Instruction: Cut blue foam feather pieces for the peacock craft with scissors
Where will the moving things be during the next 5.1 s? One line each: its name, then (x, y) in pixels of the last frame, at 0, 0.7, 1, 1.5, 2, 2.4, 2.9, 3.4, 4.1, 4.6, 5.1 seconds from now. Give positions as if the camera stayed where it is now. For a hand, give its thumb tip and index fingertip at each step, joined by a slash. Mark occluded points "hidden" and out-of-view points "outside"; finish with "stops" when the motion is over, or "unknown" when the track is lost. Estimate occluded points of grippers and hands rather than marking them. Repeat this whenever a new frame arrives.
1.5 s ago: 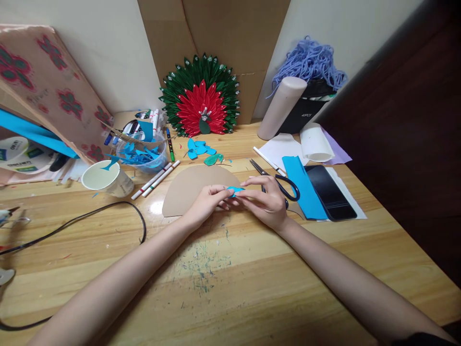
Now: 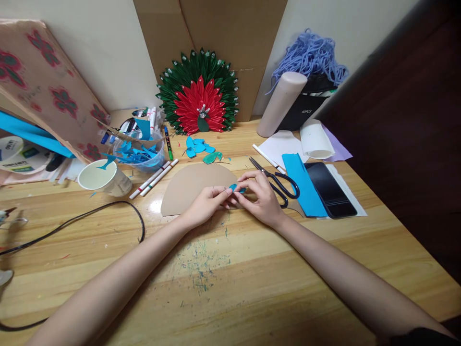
left hand: (238, 191)/(239, 201) (236, 190)/(238, 204) (236, 190)/(237, 204) (234, 190)/(233, 207) (234, 190)/(232, 208) (233, 188)/(231, 206) (232, 188)/(229, 206) (229, 186)/(231, 197) (232, 189)/(232, 188) (232, 187)/(229, 190) (233, 189)/(230, 193)

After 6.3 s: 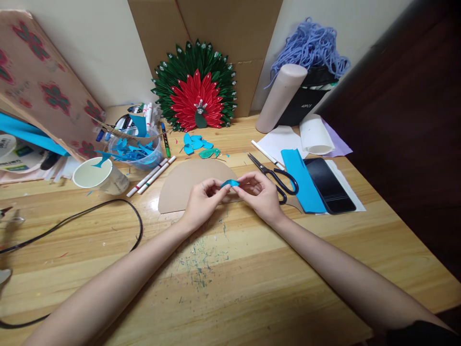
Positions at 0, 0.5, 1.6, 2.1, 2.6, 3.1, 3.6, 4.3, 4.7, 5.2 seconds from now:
small blue feather piece: (230, 183) (232, 182) (229, 180) (232, 187) (232, 185) (229, 187) (227, 189) (235, 190) (234, 191) (234, 194)
left hand: (231, 187)/(228, 192) (232, 187)/(232, 190) (225, 182)/(224, 192) (227, 183)/(224, 194) (231, 188)/(230, 191) (232, 188)/(228, 190) (228, 187)/(224, 191) (231, 190)/(231, 201) (230, 189)/(229, 203) (229, 192)/(233, 196)
right hand: (233, 189)/(239, 182) (234, 188)/(242, 181) (237, 182)/(242, 180) (234, 189)/(233, 187) (233, 188)/(234, 186) (233, 187)/(234, 189) (232, 187)/(233, 186) (233, 189)/(232, 187) (234, 189)/(234, 190) (235, 193)/(231, 194)

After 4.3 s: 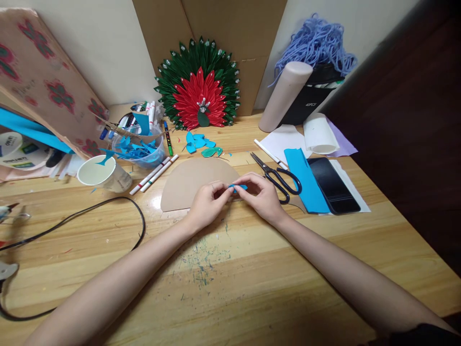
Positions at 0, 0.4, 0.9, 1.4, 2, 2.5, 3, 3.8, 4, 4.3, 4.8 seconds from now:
left hand: (234, 188)/(233, 200) (232, 188)/(231, 202) (232, 191)/(236, 195) (233, 186)/(234, 197) (230, 181)/(230, 195) (233, 185)/(233, 191) (235, 186)/(235, 191) (235, 187)/(234, 190) (236, 188)/(236, 193) stops

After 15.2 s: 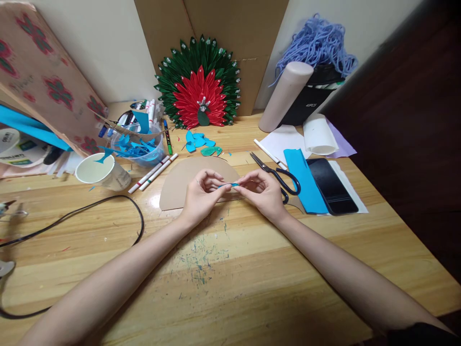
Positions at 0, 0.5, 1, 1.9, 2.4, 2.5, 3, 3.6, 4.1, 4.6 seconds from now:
left hand: (233, 187)/(220, 180) (232, 186)/(220, 179) (231, 184)/(218, 176) (230, 186)/(231, 186) (234, 188)/(233, 190) (234, 188)/(233, 190) (234, 190)/(235, 195) (235, 189)/(238, 196) (231, 183)/(234, 198) (232, 179)/(228, 198)
right hand: (235, 188)/(243, 183) (237, 188)/(239, 182) (238, 183)/(245, 179) (235, 186)/(235, 182) (235, 186)/(237, 185) (235, 187)/(236, 185) (237, 187)/(237, 188) (238, 191)/(234, 191) (237, 194)/(230, 195) (238, 193)/(230, 190)

